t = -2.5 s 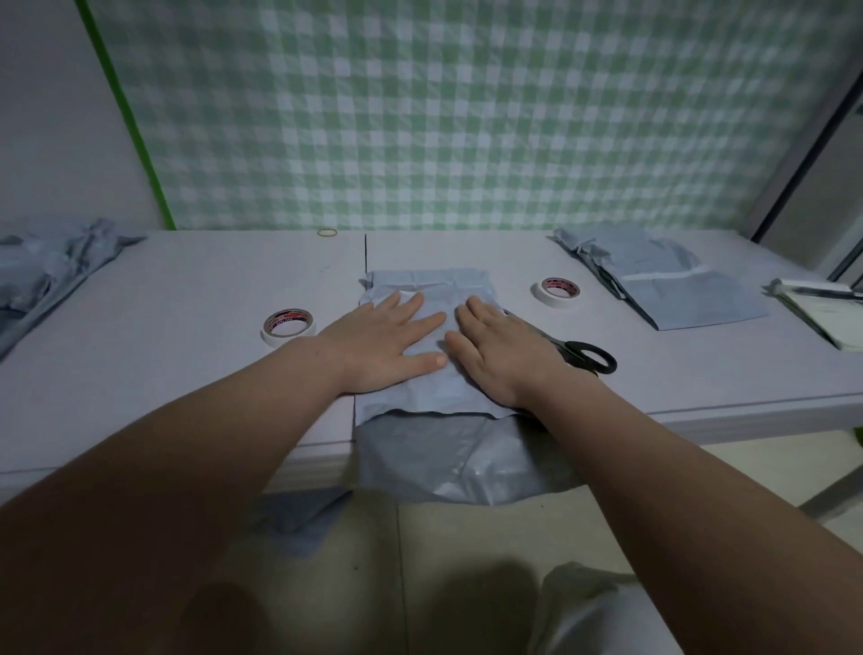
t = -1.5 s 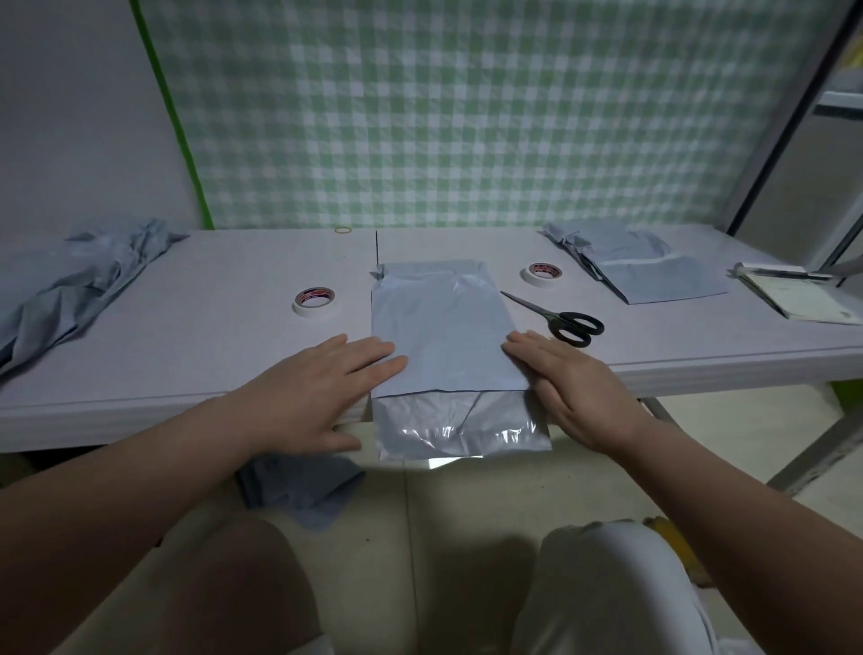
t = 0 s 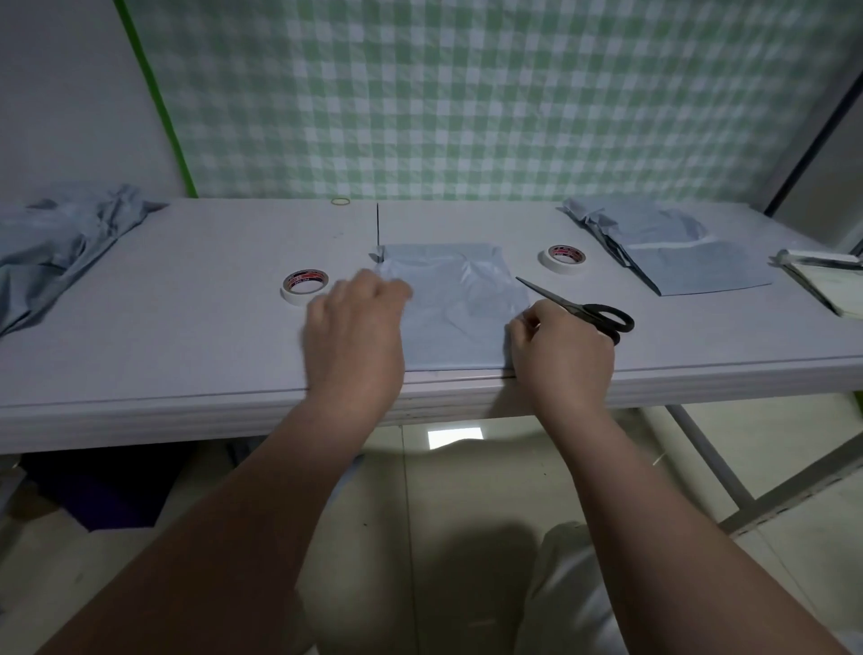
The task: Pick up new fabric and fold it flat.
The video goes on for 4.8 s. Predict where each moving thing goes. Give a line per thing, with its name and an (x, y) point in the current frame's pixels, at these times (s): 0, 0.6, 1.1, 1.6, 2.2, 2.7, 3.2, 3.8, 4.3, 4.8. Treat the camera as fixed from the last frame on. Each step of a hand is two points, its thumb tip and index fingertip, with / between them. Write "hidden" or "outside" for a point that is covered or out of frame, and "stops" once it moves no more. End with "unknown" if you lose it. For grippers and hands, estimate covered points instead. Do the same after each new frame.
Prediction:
left hand: (385, 320)/(403, 295) (452, 346)/(463, 307) (454, 342)/(461, 300) (457, 363)/(444, 290) (432, 343)/(424, 300) (406, 344)/(379, 298) (421, 343)/(429, 291) (413, 343)/(417, 303) (416, 342)/(419, 299) (413, 346)/(431, 300)
right hand: (528, 309)/(527, 318) (528, 296)/(519, 278) (526, 296)/(511, 295) (424, 313)/(415, 310) (459, 342)/(465, 305) (437, 351)/(466, 299) (437, 353)/(468, 300) (513, 345)/(503, 303) (420, 425)/(440, 371) (474, 417)/(509, 363)

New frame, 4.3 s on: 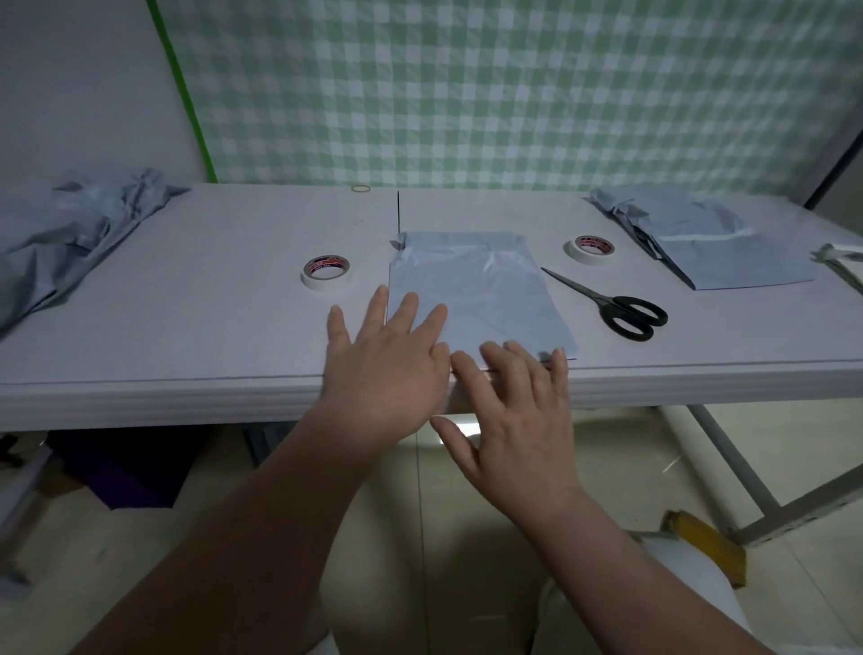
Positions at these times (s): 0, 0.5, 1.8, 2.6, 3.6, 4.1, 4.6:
light blue fabric sheet: (475, 294) (475, 294) (478, 297) (485, 274) (501, 257) stops
left hand: (438, 331)/(443, 287) (436, 335)/(455, 288) (426, 303)/(395, 334) (499, 303)/(509, 256) (508, 298)/(521, 247) (494, 322)/(492, 272) (493, 323)/(488, 276)
right hand: (441, 416)/(462, 362) (496, 409)/(535, 355) (563, 309)/(576, 345) (475, 270)/(473, 279) (491, 267)/(495, 282) (492, 284)/(493, 255) (493, 288)/(496, 256)

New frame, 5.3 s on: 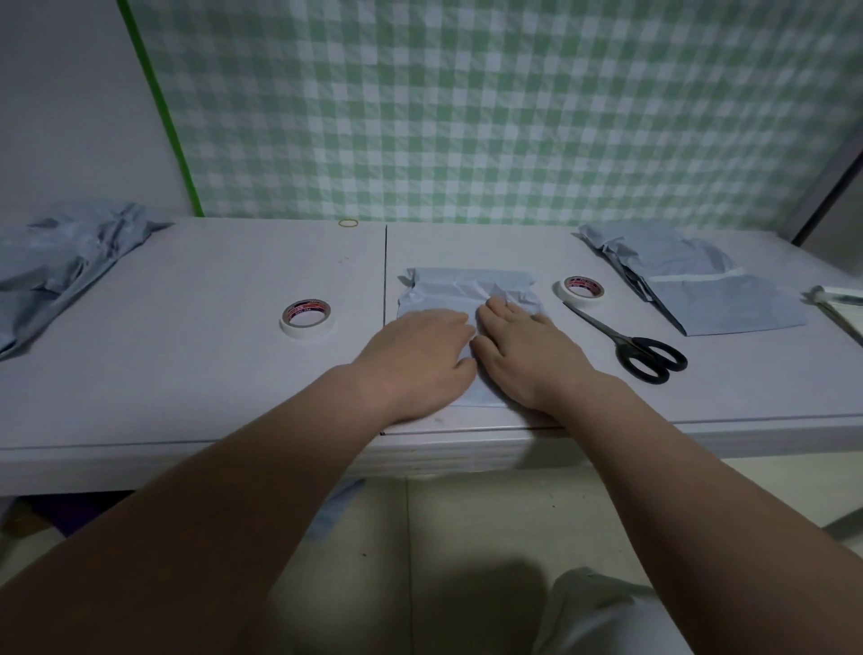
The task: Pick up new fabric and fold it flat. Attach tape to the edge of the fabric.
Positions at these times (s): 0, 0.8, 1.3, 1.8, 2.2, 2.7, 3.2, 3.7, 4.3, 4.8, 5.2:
white tape roll: (306, 319) (306, 319) (314, 314) (403, 325) (432, 359) (441, 414) (463, 402) (454, 303) (464, 301) stops
left hand: (474, 347)/(475, 325) (478, 360)/(472, 314) (307, 319)/(297, 310) (410, 353)/(410, 357) (406, 357)/(394, 317) (432, 377)/(474, 333) (434, 365)/(439, 369) (404, 278)/(410, 285) (399, 310)/(405, 314) (403, 293)/(397, 302) (390, 311)/(389, 327)
right hand: (478, 332)/(480, 319) (476, 340)/(480, 304) (457, 318)/(460, 312) (416, 311)/(403, 334) (442, 347)/(438, 368) (460, 374)/(473, 406) (457, 345)/(467, 366) (430, 285)/(442, 315) (442, 282)/(451, 285) (447, 278)/(462, 286) (441, 304)/(452, 308)

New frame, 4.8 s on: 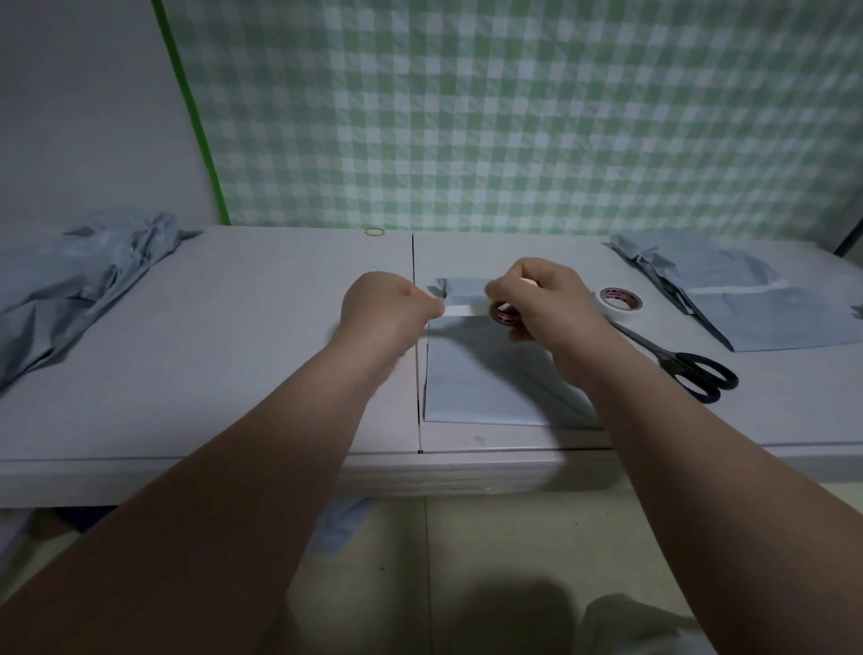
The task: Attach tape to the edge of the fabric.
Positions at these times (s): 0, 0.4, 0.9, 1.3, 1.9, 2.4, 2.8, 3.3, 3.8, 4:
white tape roll: (510, 309) (504, 312) (496, 321) (492, 324) (488, 328) (495, 331) (498, 333) (488, 321) (488, 319) (500, 321)
left hand: (437, 305)/(432, 314) (422, 322)/(422, 338) (420, 324)/(420, 342) (414, 326)/(416, 334) (391, 316)/(406, 294) (486, 376)/(457, 323) (490, 379)/(464, 327) (498, 380)/(468, 324) stops
right hand: (484, 289)/(501, 298) (477, 316)/(489, 321) (470, 323)/(486, 329) (469, 330)/(485, 334) (467, 334)/(482, 338) (471, 350)/(481, 311) (510, 325)/(509, 317) (502, 315)/(508, 302) (505, 316)/(488, 305) (519, 317)/(496, 307)

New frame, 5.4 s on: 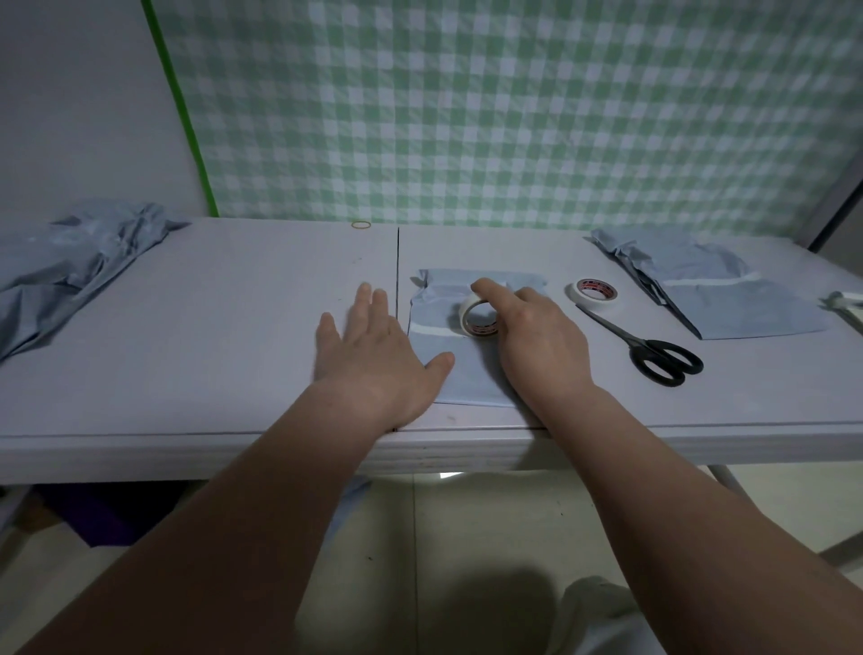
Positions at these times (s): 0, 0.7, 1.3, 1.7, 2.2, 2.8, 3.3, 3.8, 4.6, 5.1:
white tape roll: (481, 316) (485, 312) (485, 313) (485, 313) (486, 309) (511, 314) (500, 319) (505, 316) (508, 315) (518, 314)
left hand: (446, 349)/(388, 303) (488, 360)/(454, 309) (488, 361)/(457, 313) (489, 360)/(460, 312) (490, 362)/(457, 315) (490, 362)/(457, 314) (492, 362)/(479, 319) (482, 361)/(447, 316) (511, 356)/(478, 309) (517, 362)/(480, 313)
right hand: (511, 313)/(478, 279) (508, 324)/(499, 257) (559, 344)/(565, 303) (551, 323)/(551, 295) (507, 308)/(483, 298) (541, 308)/(517, 292) (524, 306)/(501, 279) (533, 318)/(495, 268) (530, 317)/(503, 260) (538, 304)/(523, 273)

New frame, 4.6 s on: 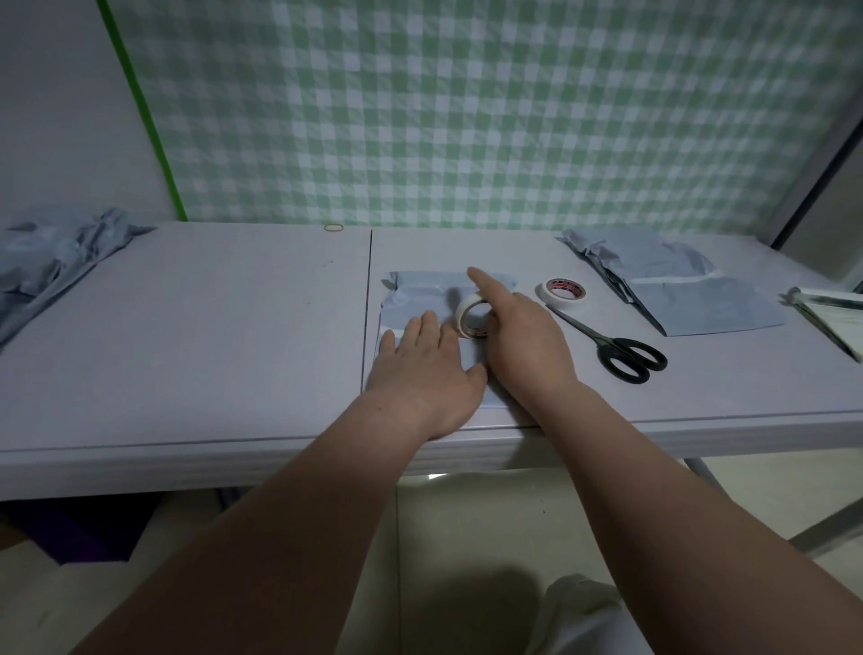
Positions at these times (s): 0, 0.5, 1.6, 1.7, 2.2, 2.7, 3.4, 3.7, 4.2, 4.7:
white tape roll: (476, 316) (486, 315) (488, 323) (487, 324) (506, 316) (500, 319) (520, 319) (536, 322) (526, 326) (534, 324)
left hand: (479, 356)/(448, 310) (485, 362)/(450, 314) (485, 362)/(456, 314) (487, 363)/(464, 317) (488, 362)/(468, 318) (480, 361)/(464, 315) (497, 369)/(471, 318) (497, 369)/(471, 319) (507, 365)/(500, 329) (532, 369)/(508, 323)
right hand: (498, 318)/(470, 261) (506, 304)/(491, 273) (510, 304)/(487, 265) (505, 310)/(482, 269) (529, 313)/(518, 267) (513, 321)/(503, 297) (546, 313)/(521, 283) (573, 320)/(535, 286) (549, 319)/(521, 276) (554, 323)/(545, 270)

